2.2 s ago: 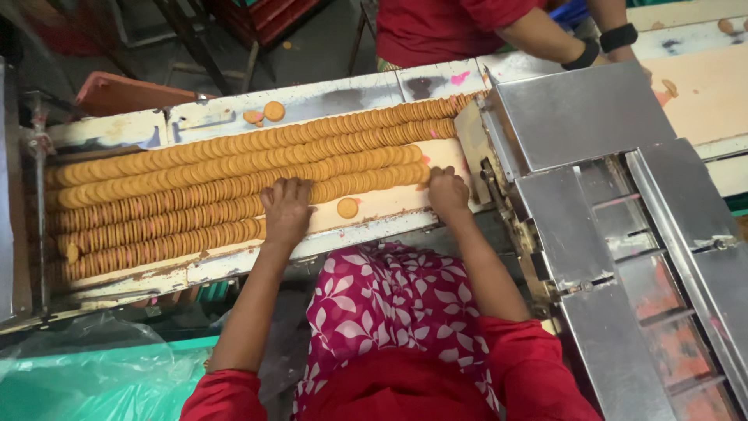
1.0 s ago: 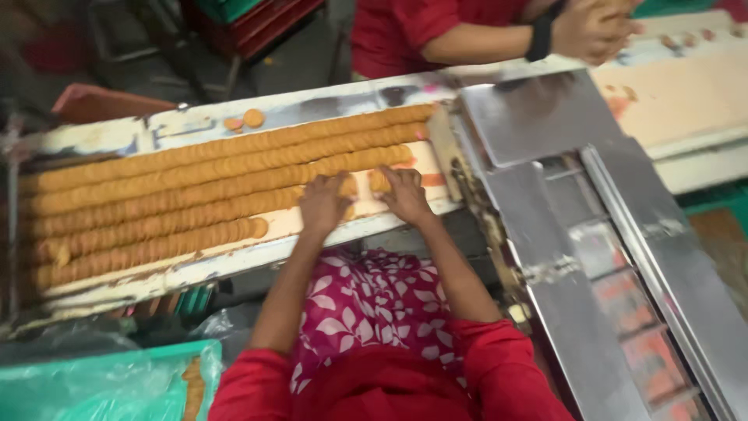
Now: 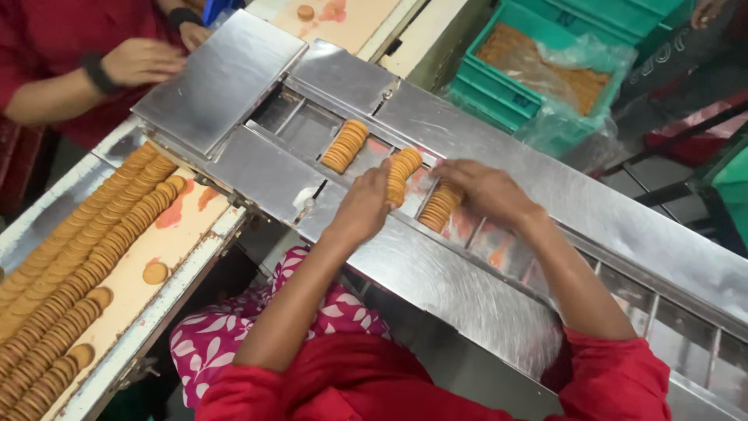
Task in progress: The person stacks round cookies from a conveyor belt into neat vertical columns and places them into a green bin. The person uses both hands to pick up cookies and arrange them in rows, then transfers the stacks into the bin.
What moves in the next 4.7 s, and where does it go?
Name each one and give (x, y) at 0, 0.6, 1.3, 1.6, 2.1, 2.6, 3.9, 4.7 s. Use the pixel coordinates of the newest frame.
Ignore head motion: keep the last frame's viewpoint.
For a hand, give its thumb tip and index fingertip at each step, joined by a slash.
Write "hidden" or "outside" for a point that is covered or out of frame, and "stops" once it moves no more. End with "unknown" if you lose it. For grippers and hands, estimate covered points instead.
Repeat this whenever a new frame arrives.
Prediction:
stack of round cookies: (442, 205) (500, 236) hidden hidden hidden hidden hidden hidden
stack of round cookies: (401, 174) (453, 206) hidden hidden hidden hidden hidden hidden
stack of round cookies: hidden hidden hidden (176, 181) (164, 190) (173, 189) (384, 113) (522, 241)
stack of round cookies: hidden hidden hidden hidden (87, 212) (87, 204) (174, 219) (306, 152)
left hand: (395, 205)/(388, 158) (197, 222)/(173, 203) (197, 181)/(188, 164) (180, 201)/(175, 185) (136, 243)/(128, 217) (166, 225)/(152, 201) (216, 222)/(192, 214) (325, 177)/(315, 146)
right hand: (468, 198)/(439, 170) (219, 222)/(201, 199) (227, 214)/(213, 207) (208, 194)/(192, 174) (201, 186)/(184, 174) (190, 211)/(174, 185) (382, 134)/(372, 97) (402, 124)/(395, 105)

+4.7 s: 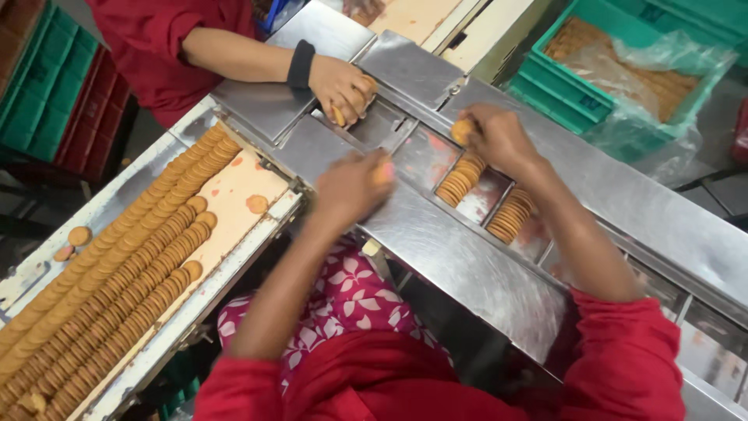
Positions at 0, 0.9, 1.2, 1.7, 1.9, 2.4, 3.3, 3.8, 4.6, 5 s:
stack of round cookies: (380, 173) (371, 200) (371, 200) hidden hidden hidden hidden hidden hidden hidden
stack of round cookies: hidden hidden hidden (190, 303) (192, 302) (197, 290) (425, 174) (466, 193) hidden hidden
stack of round cookies: hidden hidden hidden (153, 342) (165, 330) (164, 328) (383, 132) (421, 161) (510, 204) hidden
left hand: (386, 188)/(378, 156) (395, 299)/(392, 261) (298, 294)/(289, 274) (152, 356)/(135, 344) (189, 341)/(147, 335) (195, 323)/(164, 309) (395, 142)/(373, 125) (394, 176)/(389, 152) (263, 200)/(250, 176) (248, 207)/(231, 181)
right hand: (470, 137)/(464, 117) (434, 155)/(429, 138) (281, 238)/(269, 212) (217, 300)/(192, 277) (215, 305)/(186, 284) (203, 315)/(177, 299) (426, 191)/(406, 168) (471, 151)/(458, 127) (278, 197)/(267, 188) (259, 185)/(252, 169)

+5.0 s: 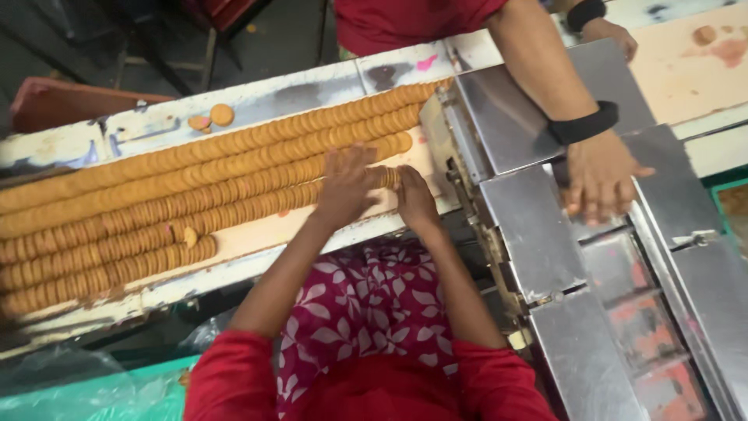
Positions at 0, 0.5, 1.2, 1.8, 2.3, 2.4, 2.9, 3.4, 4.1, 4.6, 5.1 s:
stack of round cookies: (387, 178) (365, 220) (479, 211) (673, 359) outside outside hidden hidden hidden hidden hidden
stack of round cookies: hidden (329, 232) (441, 236) (653, 283) (664, 365) (664, 365) hidden hidden hidden hidden hidden
stack of round cookies: hidden hidden hidden hidden hidden hidden (379, 156) (362, 157) (385, 161) (523, 155) (631, 347)
stack of round cookies: hidden hidden hidden hidden hidden hidden (322, 171) (329, 161) (360, 166) (326, 203) (305, 257)
left hand: (376, 203)/(379, 171) (341, 238)/(334, 211) (437, 212)/(426, 179) (610, 267)/(608, 222) (436, 311)/(445, 276) (416, 291)/(422, 262) (304, 198)/(304, 183) (318, 173)/(318, 158) (365, 176)/(364, 148) (341, 211)/(326, 175) (320, 267)/(310, 234)
right hand: (396, 186)/(400, 167) (374, 228)/(367, 201) (451, 192)/(475, 149) (624, 326)/(617, 290) (662, 288)/(659, 278) (612, 253)/(601, 229) (388, 189)/(391, 161) (377, 176)/(370, 150) (376, 176)/(380, 148) (495, 155)/(517, 109) (585, 250)/(576, 212)

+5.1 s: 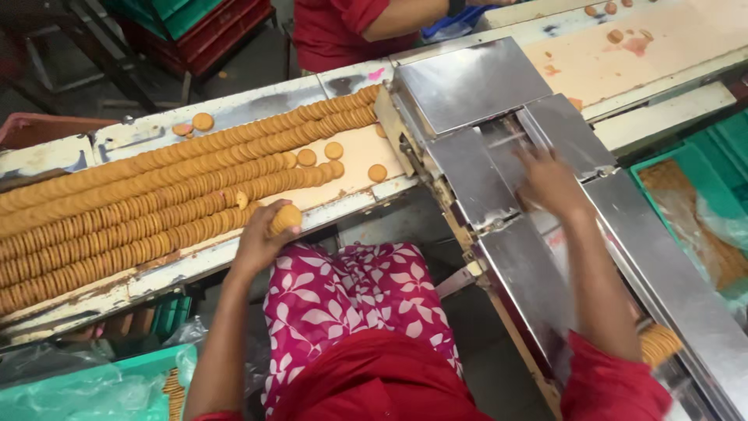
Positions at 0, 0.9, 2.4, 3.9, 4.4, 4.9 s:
stack of round cookies: (547, 209) outside hidden hidden hidden hidden
stack of round cookies: (284, 219) (456, 132) hidden hidden hidden hidden
stack of round cookies: hidden hidden (221, 226) (538, 223) (596, 247) hidden
stack of round cookies: hidden hidden (116, 260) (588, 170) (611, 233) (611, 233)
left hand: (299, 230)/(286, 203) (451, 142)/(453, 117) (159, 266)/(155, 247) (529, 181)/(516, 157) (495, 229)/(497, 191) (326, 221)/(318, 194)
right hand: (523, 182)/(511, 151) (459, 139)/(457, 111) (249, 237)/(242, 206) (536, 239)/(528, 213) (580, 181)/(578, 140) (383, 161)/(384, 128)

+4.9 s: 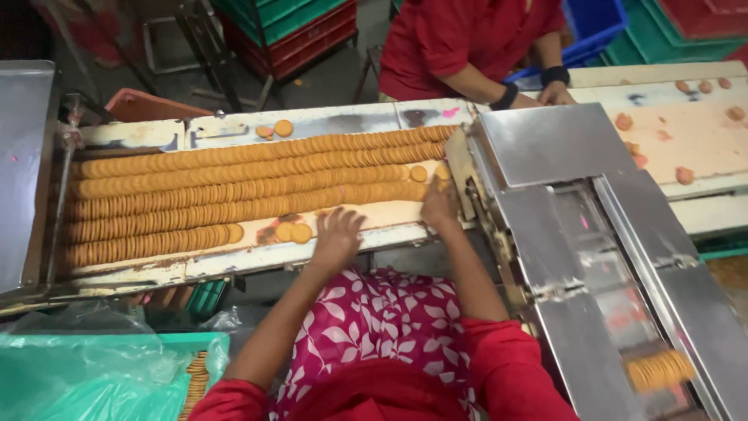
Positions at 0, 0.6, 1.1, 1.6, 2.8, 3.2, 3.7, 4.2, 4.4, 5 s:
stack of round cookies: (400, 191) (390, 187) (394, 192) (407, 185) outside stops
stack of round cookies: (356, 194) (359, 186) (367, 201) (371, 194) (611, 241) (620, 277) (657, 342) (690, 417) outside outside
small handful of round cookies: hidden hidden hidden hidden hidden hidden hidden hidden (649, 385) (652, 403)
left hand: (365, 243)/(364, 216) (359, 209)/(350, 185) (363, 215)/(360, 190) (386, 214)/(385, 190) (601, 253)/(593, 222) (572, 276)/(591, 240) (600, 321)/(613, 308) (617, 378)/(633, 375) (640, 385)/(665, 381) (641, 407)/(677, 409)
right hand: (432, 198)/(441, 167) (391, 211)/(395, 182) (390, 217)/(388, 190) (390, 214)/(393, 189) (640, 277)/(640, 244) (683, 286)/(686, 251) (610, 347)/(629, 343) outside/(656, 418) outside outside

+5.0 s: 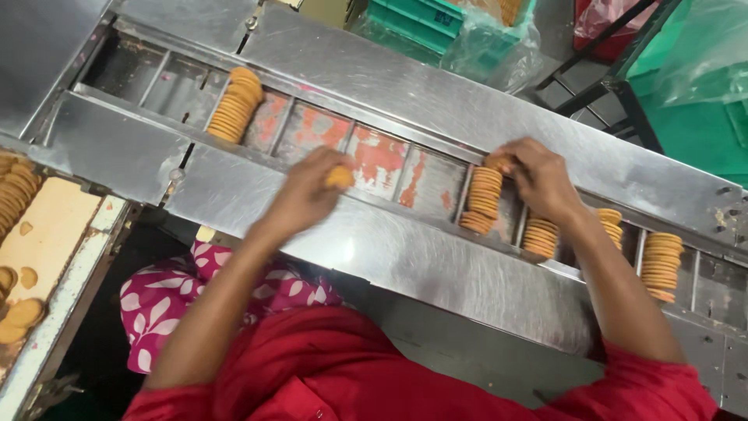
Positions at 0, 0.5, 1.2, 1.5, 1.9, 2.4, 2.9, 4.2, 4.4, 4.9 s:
small handful of round cookies: (339, 178) (165, 308) (143, 378) (150, 365) (122, 366) (64, 289) hidden (74, 370) (83, 366) (93, 372)
stack of round cookies: hidden hidden (37, 287) (9, 323) (25, 289) (134, 115) (239, 126) hidden hidden hidden
stack of round cookies: hidden hidden hidden hidden hidden hidden hidden (58, 200) (50, 213) (25, 212)
left hand: (340, 187)/(349, 163) (174, 311)/(167, 293) (128, 375)/(138, 361) (141, 366)/(137, 354) (128, 362)/(118, 354) (96, 281)/(74, 259) (60, 285)/(50, 292) (73, 363)/(71, 358) (83, 363)/(79, 356) (89, 369)/(90, 357)
right hand: (510, 164)/(500, 147) (484, 148)/(479, 138) (66, 289)/(36, 261) (30, 349)/outside (44, 298)/(3, 280) (151, 131)/(120, 90) (249, 130)/(211, 108) (86, 214)/(45, 192) (71, 234)/(23, 217) (35, 228)/(10, 200)

